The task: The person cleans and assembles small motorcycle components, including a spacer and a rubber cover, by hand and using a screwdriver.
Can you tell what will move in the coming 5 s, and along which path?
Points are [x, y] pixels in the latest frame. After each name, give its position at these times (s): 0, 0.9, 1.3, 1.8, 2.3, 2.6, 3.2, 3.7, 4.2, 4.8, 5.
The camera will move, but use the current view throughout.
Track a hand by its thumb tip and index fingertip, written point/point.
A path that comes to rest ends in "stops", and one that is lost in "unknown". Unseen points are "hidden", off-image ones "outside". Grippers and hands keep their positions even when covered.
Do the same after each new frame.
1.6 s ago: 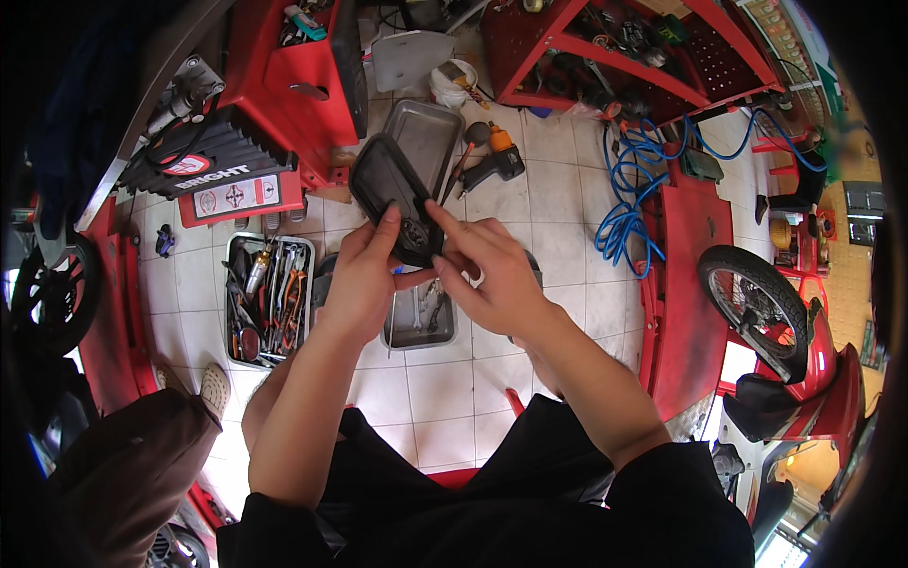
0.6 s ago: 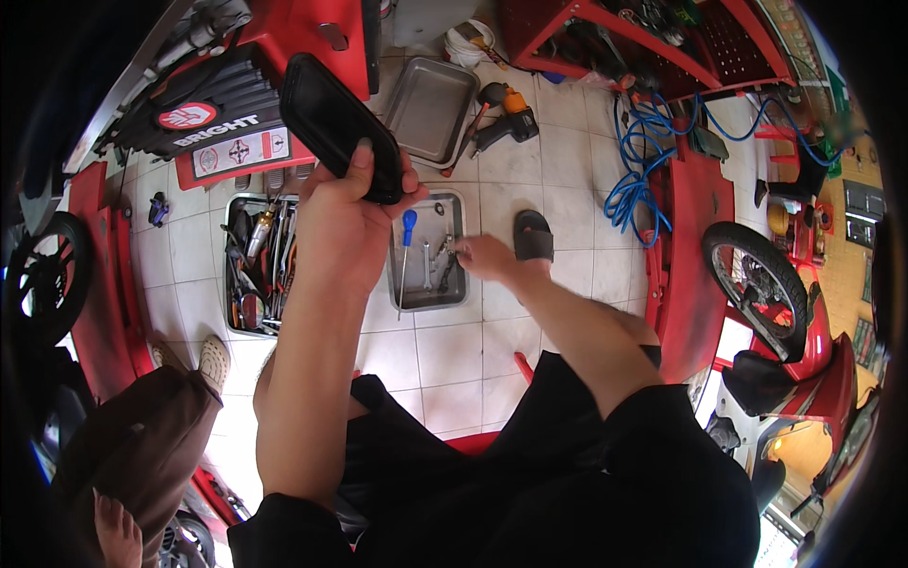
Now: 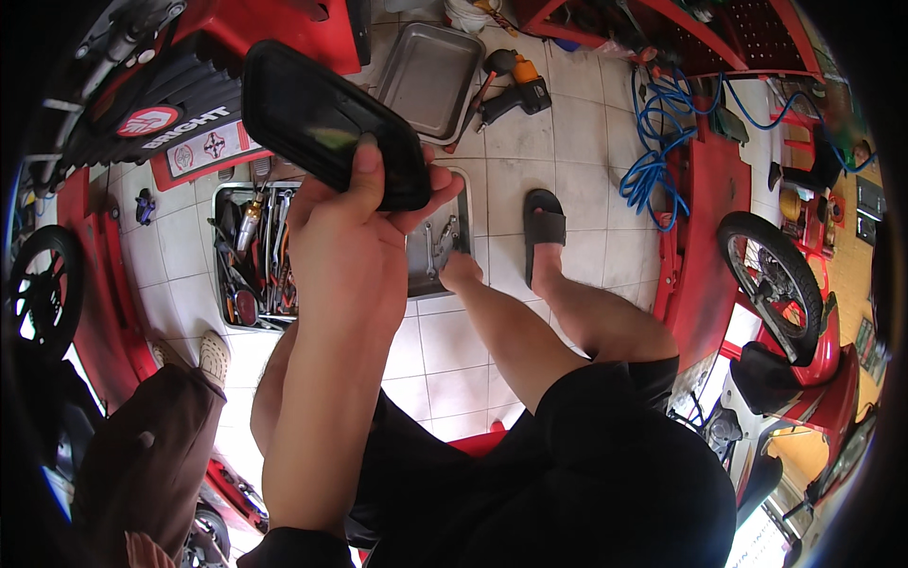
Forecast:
black plastic mirror housing: [332, 125] [334, 137] [334, 142] [332, 146] [342, 148] [348, 148] [377, 137] [356, 147] [347, 153] [387, 145] [384, 150]
left hand: [367, 148]/[383, 137] [352, 153]/[381, 142] [348, 158]/[376, 146] [348, 158]/[374, 144] [355, 157]/[382, 146] [361, 159]/[387, 148] [406, 161]/[424, 154] [371, 159]/[396, 148] [357, 163]/[384, 150] [403, 165]/[423, 154] [402, 165]/[423, 153]
right hand: [443, 267]/[448, 265] [439, 253]/[438, 248] [438, 247]/[437, 247] [445, 275]/[452, 276] [433, 275]/[439, 270] [446, 258]/[454, 255] [440, 252]/[456, 254] [445, 269]/[450, 265] [439, 261]/[438, 256] [441, 262]/[440, 259] [450, 259]/[447, 257]

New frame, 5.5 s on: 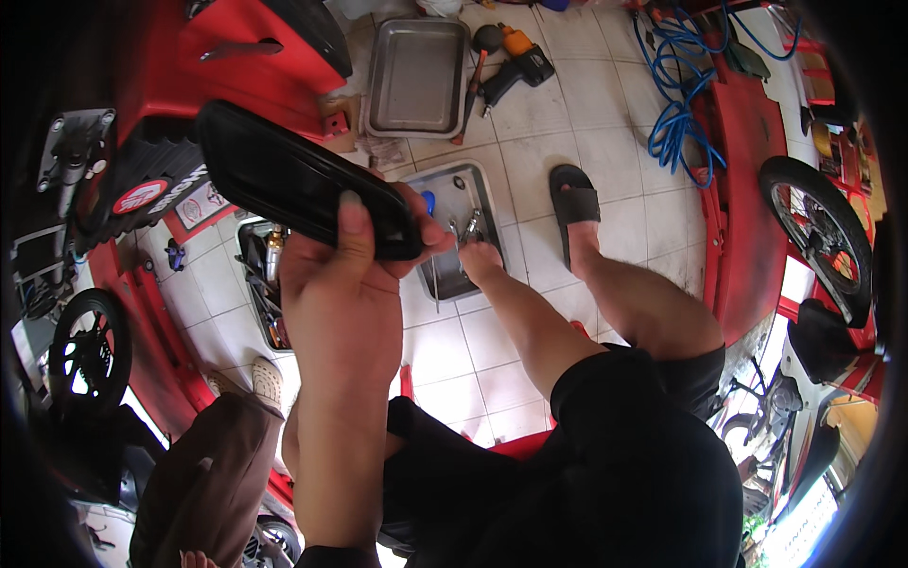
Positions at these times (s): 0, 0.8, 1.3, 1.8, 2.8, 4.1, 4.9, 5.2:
black plastic mirror housing: [305, 180] [371, 379] [516, 220] [532, 216] [541, 224] [516, 213] [504, 215] [507, 220]
left hand: [348, 201]/[377, 178] [388, 353]/[462, 316] [510, 261]/[498, 181] [524, 272]/[504, 204] [513, 281]/[519, 241] [523, 287]/[523, 259] [512, 289]/[516, 262] [507, 289]/[515, 269]
right hand: [469, 254]/[469, 254] [587, 360]/[581, 323] [538, 236]/[533, 224] [535, 242]/[514, 222] [578, 299]/[512, 257] [577, 264]/[514, 266] [555, 271]/[499, 266] [555, 278]/[498, 266]

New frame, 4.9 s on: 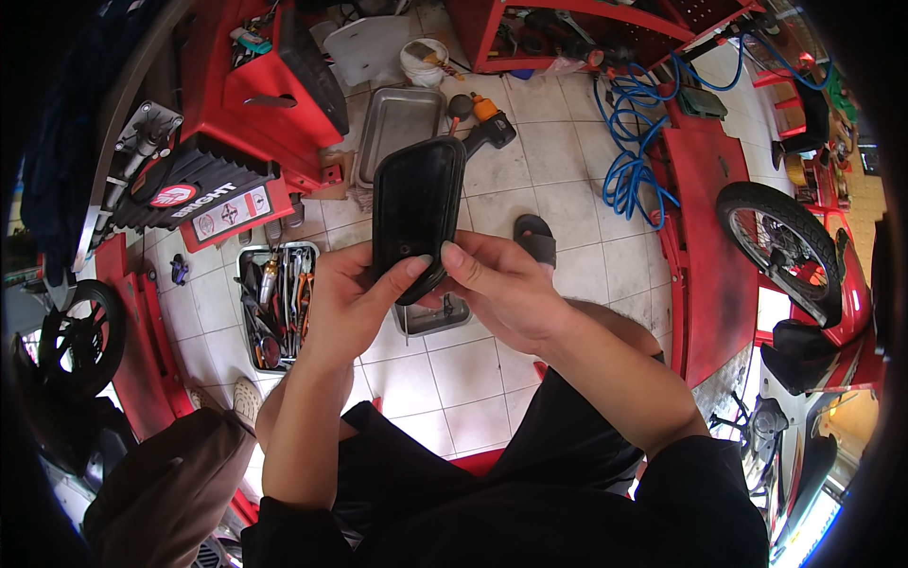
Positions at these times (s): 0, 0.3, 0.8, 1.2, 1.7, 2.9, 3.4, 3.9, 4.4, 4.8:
black plastic mirror housing: [417, 216] [418, 219] [416, 220] [419, 229] [433, 231] [438, 230] [426, 232] [433, 225] stops
left hand: [421, 263]/[429, 251] [418, 263]/[429, 256] [415, 261]/[428, 248] [411, 269]/[423, 258] [420, 272]/[430, 261] [420, 279]/[421, 227] [419, 278]/[426, 243] [410, 268]/[432, 255] stops
right hand: [447, 248]/[418, 254] [447, 253]/[416, 252] [449, 242]/[412, 247] [441, 265]/[404, 248] [425, 268]/[413, 256] [418, 270]/[431, 240] [423, 276]/[419, 257] [432, 259]/[424, 256] [429, 258]/[420, 253] [423, 257]/[418, 255]

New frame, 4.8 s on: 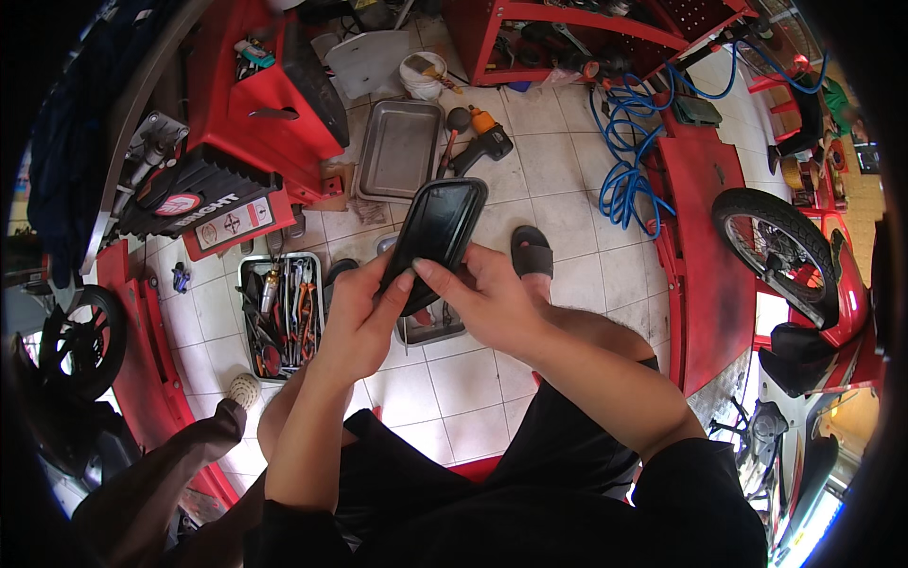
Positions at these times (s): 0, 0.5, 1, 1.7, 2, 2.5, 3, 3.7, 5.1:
black plastic mirror housing: [436, 241] [456, 229] [419, 311] [411, 278] [419, 263] [415, 255] [413, 256] [417, 258] [384, 235]
left hand: [412, 276]/[429, 263] [414, 275]/[411, 231] [396, 250]/[425, 263] [371, 257]/[389, 253] [394, 261]/[403, 248] [393, 254]/[392, 233] [408, 255]/[396, 236] [410, 257]/[400, 236] [339, 228]/[346, 217]
right hand: [424, 267]/[418, 266] [434, 253]/[435, 245] [446, 292]/[420, 266] [452, 286]/[391, 267] [440, 281]/[412, 254] [431, 271]/[417, 247] [429, 259]/[433, 239] [433, 257]/[440, 246] [414, 293]/[414, 283]

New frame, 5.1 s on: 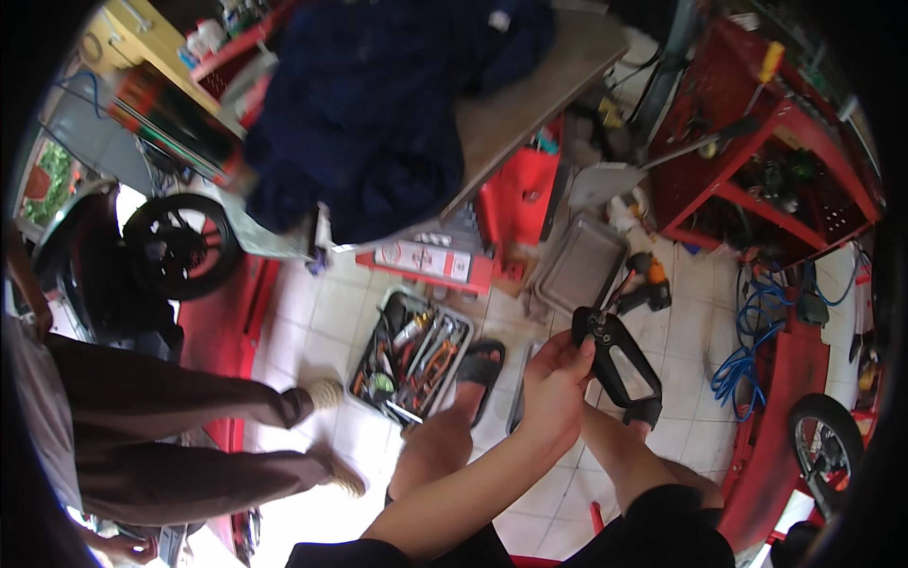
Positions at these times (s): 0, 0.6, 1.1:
black plastic mirror housing: [617, 362] [652, 428] [510, 474]
blue-handled screwdriver: hidden [689, 465] [616, 554]
left hand: [591, 340]/[584, 328] [626, 420]/[625, 390] [469, 466]/[473, 449]
right hand: [545, 394]/[547, 385] [675, 442]/[681, 402] [628, 486]/[631, 435]

